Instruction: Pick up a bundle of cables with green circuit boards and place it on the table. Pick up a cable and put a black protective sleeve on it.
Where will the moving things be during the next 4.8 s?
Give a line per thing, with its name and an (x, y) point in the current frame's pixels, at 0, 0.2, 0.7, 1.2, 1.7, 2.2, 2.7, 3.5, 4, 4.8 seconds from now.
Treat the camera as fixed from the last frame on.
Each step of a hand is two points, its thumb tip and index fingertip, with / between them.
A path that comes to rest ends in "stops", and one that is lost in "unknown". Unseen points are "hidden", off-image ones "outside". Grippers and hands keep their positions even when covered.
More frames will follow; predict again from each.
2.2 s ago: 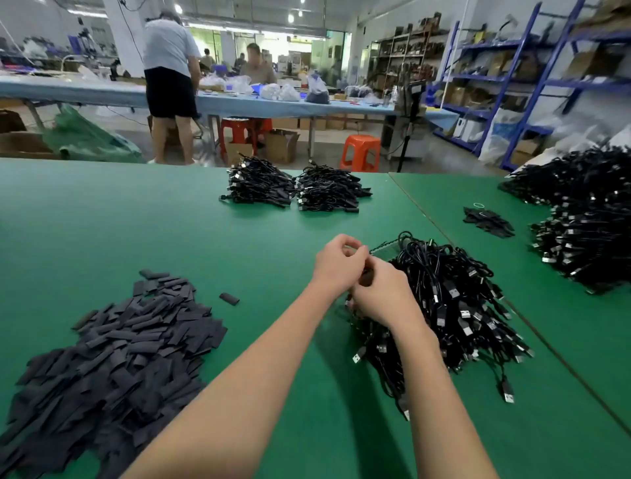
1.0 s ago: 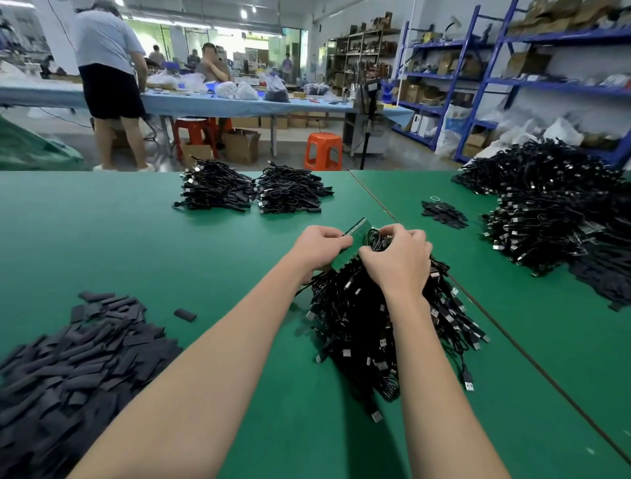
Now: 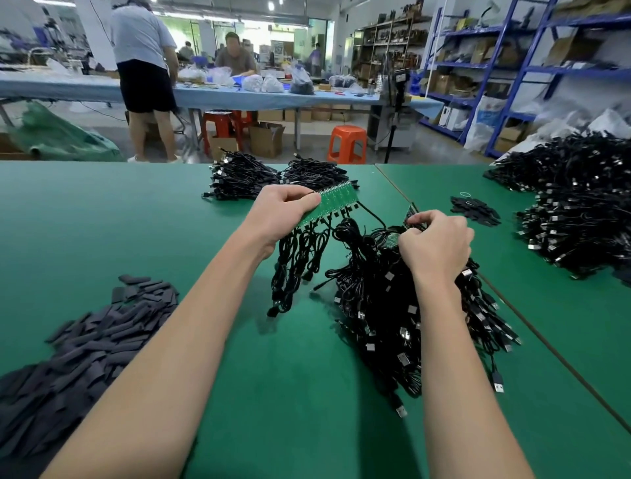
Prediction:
bundle of black USB cables on a green circuit board strip: (308, 242) (321, 241) (281, 229) (255, 281) (273, 299) (262, 341) (261, 345) stops
coiled black USB cable with small circuit board: hidden hidden hidden hidden hidden hidden (289, 331) (273, 290) (225, 302) (231, 316)
left hand: (320, 196)/(324, 201) (330, 196)/(333, 206) (277, 192)/(282, 200) (258, 221)/(263, 234) (235, 243)/(237, 247) (235, 272)/(235, 267) (271, 276)/(272, 282) (248, 267)/(259, 269) (216, 279)/(216, 278) (244, 284)/(243, 284)
right hand: (420, 233)/(411, 218) (393, 231)/(407, 207) (420, 220)/(435, 201) (236, 284)/(252, 238) (307, 250)/(303, 248) (278, 282)/(275, 284) (274, 285)/(271, 288) (260, 242)/(263, 243) (227, 264)/(229, 268) (257, 278)/(263, 277)

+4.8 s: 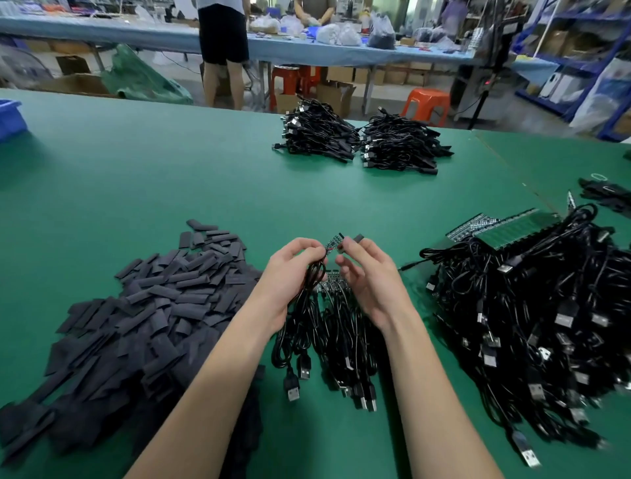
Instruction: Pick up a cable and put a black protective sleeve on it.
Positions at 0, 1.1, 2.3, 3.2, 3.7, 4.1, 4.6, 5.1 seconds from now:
black protective sleeve: (355, 241) (368, 238) (362, 239) (352, 252) (363, 247) (361, 247) (348, 248) (346, 240)
left hand: (325, 249)/(326, 248) (332, 252)/(332, 254) (328, 252)/(330, 252) (333, 257)/(332, 259) (343, 266)/(343, 261) (337, 265)/(341, 260) (337, 265)/(335, 261) (339, 260)/(336, 256)
right hand: (341, 244)/(349, 244) (354, 241)/(358, 238) (352, 247)/(350, 235) (338, 259)/(339, 250) (357, 244)/(356, 249) (355, 245)/(353, 249) (339, 243)/(346, 237) (343, 237)/(348, 227)

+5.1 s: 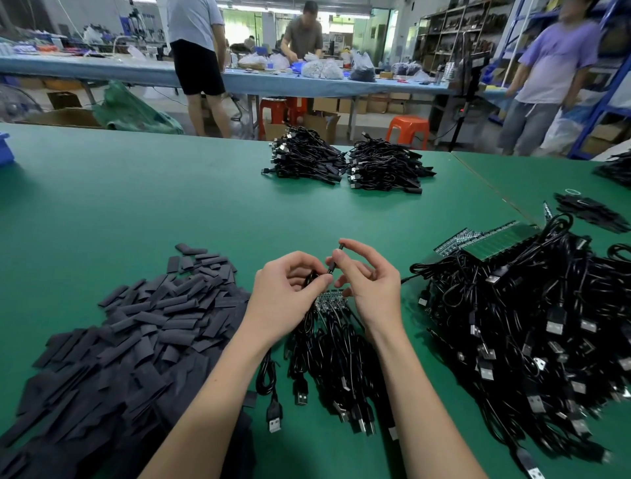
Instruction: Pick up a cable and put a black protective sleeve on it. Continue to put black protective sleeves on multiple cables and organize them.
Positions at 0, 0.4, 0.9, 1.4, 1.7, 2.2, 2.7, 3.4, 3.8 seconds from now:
coiled black USB cable with small circuit board: (307, 294) (308, 293) (306, 294) (303, 290) (302, 288) (313, 287) (320, 274) (315, 270) (312, 223)
black protective sleeve: (336, 257) (339, 258) (338, 266) (336, 264) (332, 260) (346, 256) (350, 251) (346, 251) (332, 227)
left hand: (331, 277)/(327, 273) (333, 276)/(329, 275) (332, 280)/(328, 278) (327, 276)/(324, 274) (321, 276)/(320, 274) (333, 297)/(316, 269) (335, 275)/(328, 264) (335, 265)/(331, 261) (318, 224)/(322, 221)
right hand: (333, 254)/(337, 244) (337, 254)/(340, 245) (335, 268)/(335, 253) (328, 269)/(334, 253) (328, 263)/(333, 249) (341, 259)/(348, 245) (347, 253)/(353, 240) (344, 251)/(353, 236) (349, 274)/(348, 271)

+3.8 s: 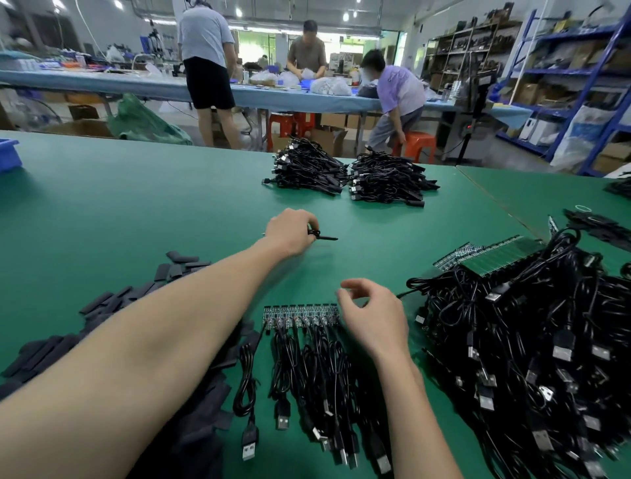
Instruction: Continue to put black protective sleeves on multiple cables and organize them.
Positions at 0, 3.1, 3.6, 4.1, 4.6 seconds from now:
coiled black USB cable with small circuit board: (308, 233) (297, 240) stops
coiled black USB cable with small circuit board: hidden (341, 348) (344, 357) (343, 361) (345, 364)
black protective sleeve: hidden (312, 240) (349, 257) (347, 265) (347, 273)
left hand: (313, 235)/(317, 232) (323, 287)/(324, 281) (327, 287)/(331, 282) (328, 288)/(334, 283) (335, 297)/(326, 286)
right hand: (342, 287)/(341, 284) (313, 246)/(312, 236) (352, 261)/(350, 250) (352, 271)/(346, 258) (350, 272)/(344, 267)

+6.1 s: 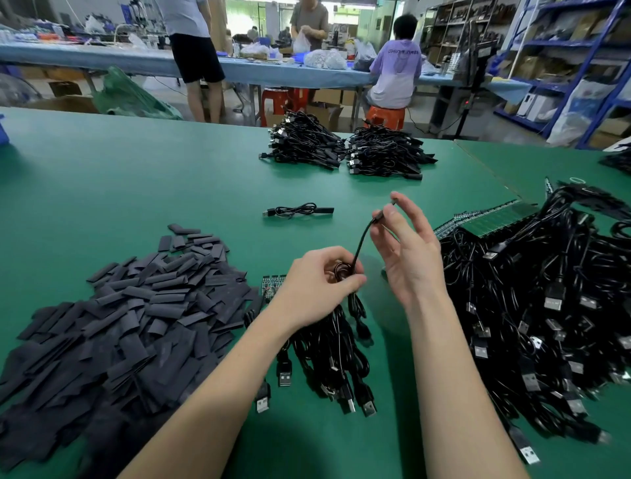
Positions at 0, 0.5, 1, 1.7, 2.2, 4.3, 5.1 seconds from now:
bundle of black USB cables on a green circuit board strip: (317, 338) (317, 338) (317, 338) (305, 327) (299, 325) (309, 338) (309, 338)
coiled black USB cable with small circuit board: (347, 277) (309, 208) (295, 217) stops
coiled black USB cable with small circuit board: hidden hidden hidden (348, 339) (359, 331) (355, 326) (353, 326)
black protective sleeve: (385, 211) (335, 210) (338, 216) stops
black protective sleeve: hidden hidden hidden hidden hidden (356, 198) (360, 228)
left hand: (366, 280)/(360, 275) (297, 199)/(304, 191) (309, 245)/(310, 249) (317, 250)/(317, 259) (316, 240)/(318, 250) (335, 248)/(337, 246) (336, 248)/(343, 251)
right hand: (384, 209)/(390, 194) (352, 245)/(350, 259) (330, 255)/(338, 267) (320, 245)/(326, 264) (329, 236)/(330, 253) (350, 206)/(349, 191) (362, 234)/(358, 219)

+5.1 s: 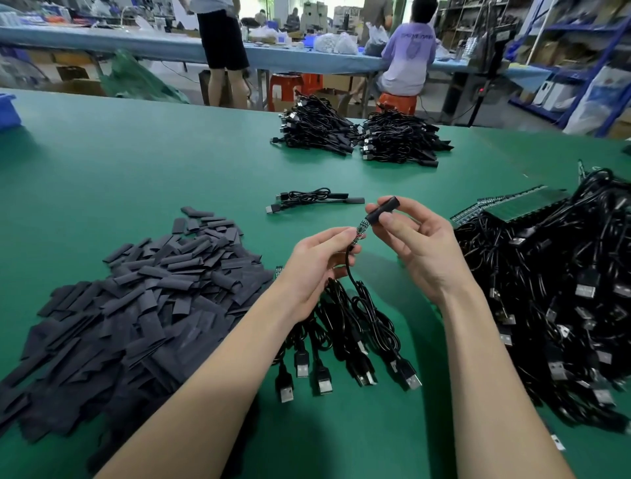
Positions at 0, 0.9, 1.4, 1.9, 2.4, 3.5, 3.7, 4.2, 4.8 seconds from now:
coiled black USB cable with small circuit board: (371, 311) (371, 313) (370, 316) (370, 318) (371, 317) (371, 317) (371, 296) (326, 174) (317, 214)
black protective sleeve: (382, 210) (378, 219) (370, 224) (372, 226) (373, 225) (360, 228) (393, 206) (348, 161) (364, 212)
left hand: (355, 232)/(362, 234) (358, 236)/(352, 235) (359, 247)/(356, 240) (358, 248)/(355, 243) (361, 250)/(357, 246) (358, 243)/(351, 239) (382, 267)/(361, 244) (323, 179)/(327, 164) (308, 243)/(309, 236)
right hand: (384, 217)/(380, 202) (377, 224)/(374, 216) (368, 229)/(366, 222) (369, 233)/(366, 223) (372, 229)/(366, 221) (356, 227)/(358, 212) (389, 204)/(398, 193) (387, 209)/(382, 212) (325, 261)/(332, 268)

